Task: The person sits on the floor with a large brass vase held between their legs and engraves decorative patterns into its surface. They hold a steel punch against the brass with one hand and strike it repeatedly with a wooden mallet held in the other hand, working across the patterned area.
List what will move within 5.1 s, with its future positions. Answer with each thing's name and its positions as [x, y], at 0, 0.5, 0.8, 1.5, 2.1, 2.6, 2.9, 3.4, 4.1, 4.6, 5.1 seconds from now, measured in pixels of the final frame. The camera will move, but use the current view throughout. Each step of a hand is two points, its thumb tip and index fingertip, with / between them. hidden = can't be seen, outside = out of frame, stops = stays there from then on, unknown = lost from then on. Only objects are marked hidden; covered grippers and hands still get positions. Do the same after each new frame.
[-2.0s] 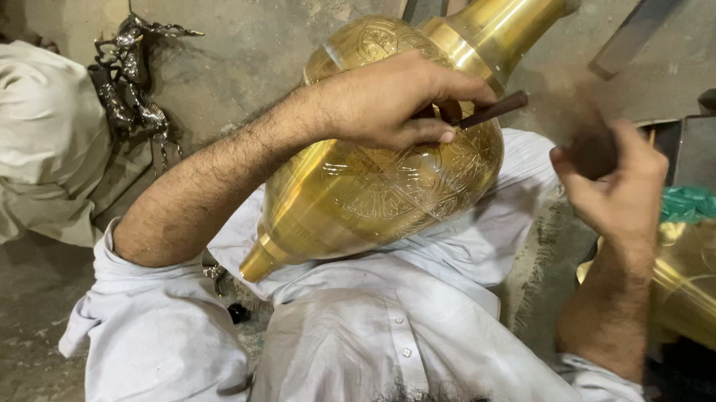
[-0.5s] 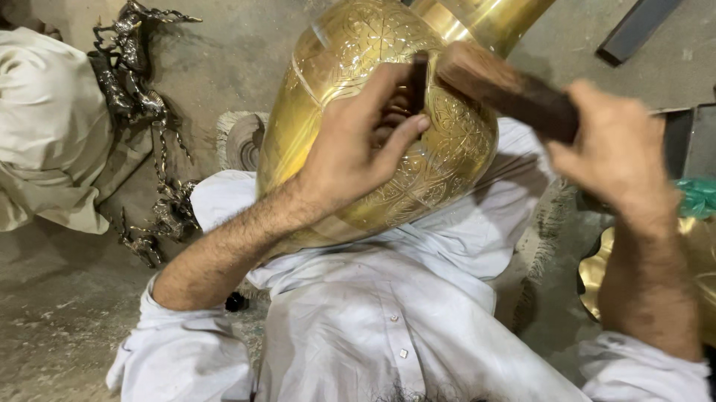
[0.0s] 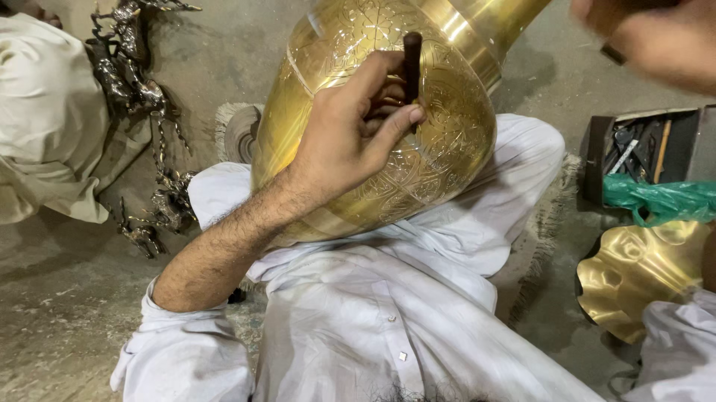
dark steel punch: [412, 73] [442, 84] [467, 90] [491, 148] [495, 141] [495, 153] [497, 131] [465, 83] [390, 110] [422, 92] [463, 95]
flat wooden mallet: [518, 66] [523, 33] [559, 55] [629, 192] [510, 175] [595, 181] [639, 159] [571, 60] [516, 29] [527, 31] [552, 57]
left hand: [420, 111]/[410, 68] [427, 115]/[438, 62] [442, 121]/[465, 78] [449, 162]/[493, 146] [453, 153]/[511, 134] [449, 158]/[499, 152] [455, 149]/[492, 127] [444, 116]/[467, 69] [402, 131]/[386, 91] [414, 124]/[403, 83] [439, 129]/[465, 83]
right hand: [581, 45]/[587, 15] [576, 67]/[589, 27] [558, 87]/[583, 62] [536, 171]/[562, 170] [485, 189]/[505, 184] [534, 178]/[561, 176] [542, 171]/[561, 163] [596, 120]/[618, 82] [594, 42]/[607, 8] [584, 59]/[588, 20] [563, 102]/[588, 66]

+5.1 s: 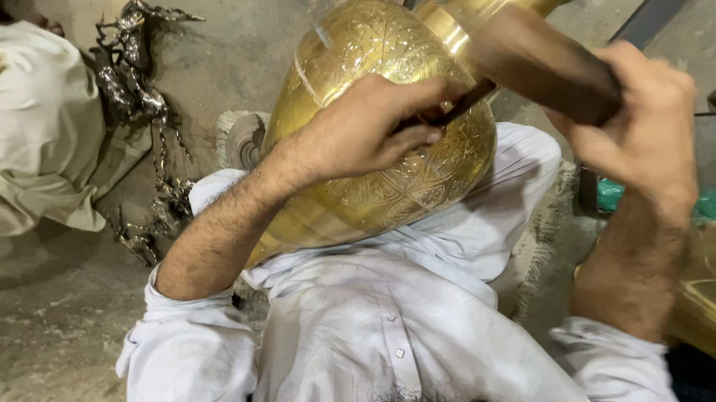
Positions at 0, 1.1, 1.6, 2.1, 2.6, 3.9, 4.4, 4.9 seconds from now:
dark steel punch: [465, 103] [481, 170] [479, 160] [476, 175] [491, 121] [438, 99] [387, 124] [420, 100]
flat wooden mallet: [548, 67] [561, 195] [620, 207] [535, 201] [520, 173] [635, 70] [492, 43] [573, 47]
left hand: [441, 136]/[467, 91] [440, 175]/[484, 169] [438, 175]/[477, 158] [434, 181]/[478, 178] [454, 149]/[485, 120] [429, 137]/[431, 94] [404, 146]/[386, 119] [424, 130]/[418, 93]
right hand: [559, 110]/[582, 76] [516, 192]/[537, 189] [535, 193]/[552, 195] [500, 202]/[520, 197] [469, 198]/[481, 192] [579, 115]/[607, 97] [577, 99]/[603, 78] [581, 102]/[609, 82]

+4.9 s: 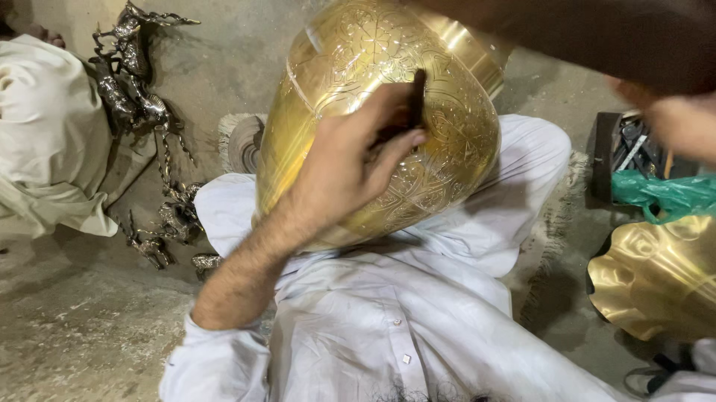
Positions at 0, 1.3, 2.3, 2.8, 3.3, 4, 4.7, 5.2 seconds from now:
dark steel punch: [417, 100] [503, 168] [466, 92] [470, 95] [446, 78] [396, 85] [365, 97] [343, 105]
flat wooden mallet: [582, 33] [554, 183] [512, 125] [608, 57] [607, 38] outside [428, 179] [570, 83]
left hand: [423, 132]/[416, 94] [461, 181]/[492, 170] [439, 133]/[474, 79] [439, 131]/[464, 87] [431, 117]/[444, 73] [407, 122]/[395, 88] [400, 174]/[399, 159] [367, 124]/[352, 100]
right hand: [592, 93]/[622, 70] [485, 207]/[505, 195] [523, 169]/[543, 141] [568, 114]/[611, 84] [584, 104]/[615, 46] [569, 38]/outside [563, 145]/[534, 93] [610, 136]/[647, 63]

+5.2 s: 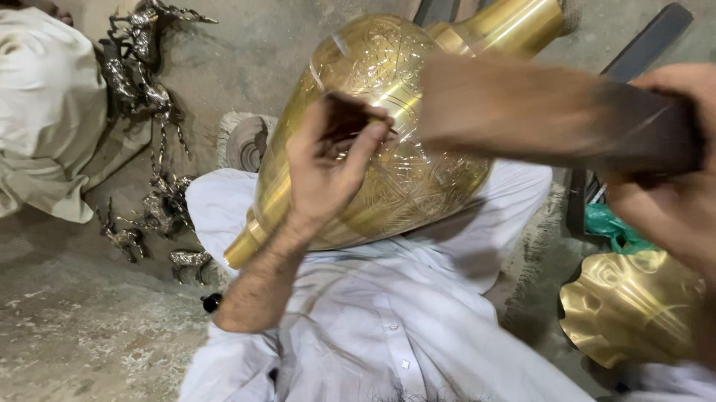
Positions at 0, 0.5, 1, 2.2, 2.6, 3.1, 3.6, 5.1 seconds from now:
dark steel punch: [356, 109] [461, 83] [378, 85] [506, 118] [495, 113] [494, 112] [492, 106] [465, 96]
flat wooden mallet: [559, 114] [509, 172] [528, 158] [637, 153] [590, 114] [658, 95] [611, 90] [529, 89]
left hand: [376, 130]/[364, 107] [442, 125]/[461, 74] [387, 115]/[389, 77] [474, 146]/[505, 114] [459, 140]/[494, 105] [460, 138]/[498, 102] [459, 136]/[487, 106] [447, 129]/[470, 82]
right hand: [591, 163]/[625, 102] [488, 212]/[510, 203] [500, 201]/[519, 188] [565, 175]/[594, 154] [570, 157]/[599, 145] [568, 153]/[598, 136] [555, 150]/[583, 131] [538, 139]/[554, 106]

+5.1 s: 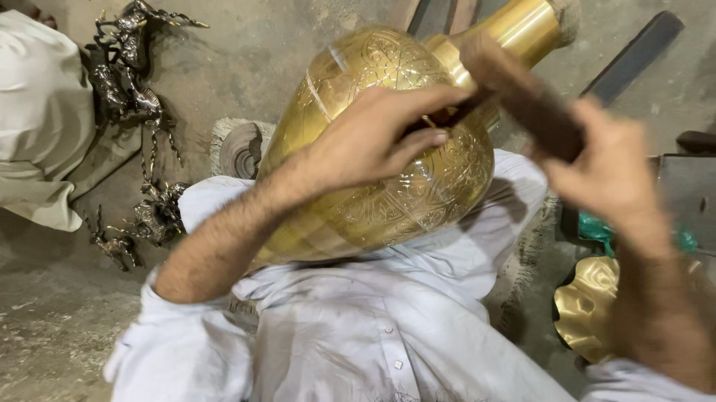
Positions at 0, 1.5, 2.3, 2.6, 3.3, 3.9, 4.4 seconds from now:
dark steel punch: [464, 109] [448, 87] [499, 131] [487, 107] [389, 123] [390, 124] [467, 109]
flat wooden mallet: [526, 98] [556, 107] [657, 141] [670, 114] [501, 82] [485, 62] [664, 83]
left hand: [446, 141]/[469, 95] [434, 127]/[448, 84] [465, 157]/[499, 125] [456, 144]/[487, 94] [407, 145]/[388, 131] [401, 145]/[387, 118] [445, 143]/[465, 102]
right hand: [534, 147]/[550, 116] [535, 159]/[561, 140] [574, 171]/[601, 163] [605, 166]/[620, 153] [587, 86]/[562, 57] [566, 73]/[569, 47] [579, 123]/[610, 92]

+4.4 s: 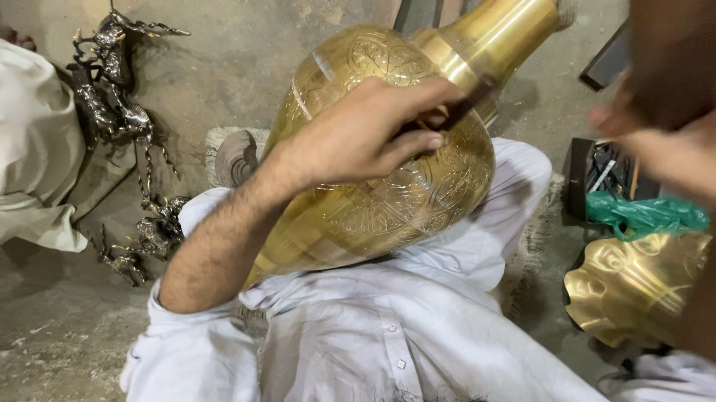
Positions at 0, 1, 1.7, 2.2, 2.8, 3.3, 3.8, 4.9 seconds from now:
large engraved brass vase: [380, 147] [377, 142] [371, 124] [377, 146] [381, 147] [380, 146] [379, 151] [383, 154]
dark steel punch: [463, 107] [410, 125] [400, 145] [394, 156] [376, 173] [369, 178] [398, 121] [499, 114]
flat wooden mallet: [671, 61] [501, 171] [389, 202] [416, 101] [407, 117] [413, 116] [468, 50] [610, 152]
left hand: [443, 144]/[461, 101] [419, 152]/[416, 106] [378, 193]/[381, 183] [403, 167]/[398, 153] [395, 172]/[376, 158] [396, 168]/[383, 147] [403, 148]/[396, 119] [463, 145]/[502, 110]
right hand: [582, 109]/[613, 75] [506, 208]/[517, 180] [533, 155]/[492, 99] [566, 97]/[522, 47] [537, 99]/[503, 57] [556, 87]/[502, 60] [541, 63]/[541, 40] [536, 175]/[559, 169]

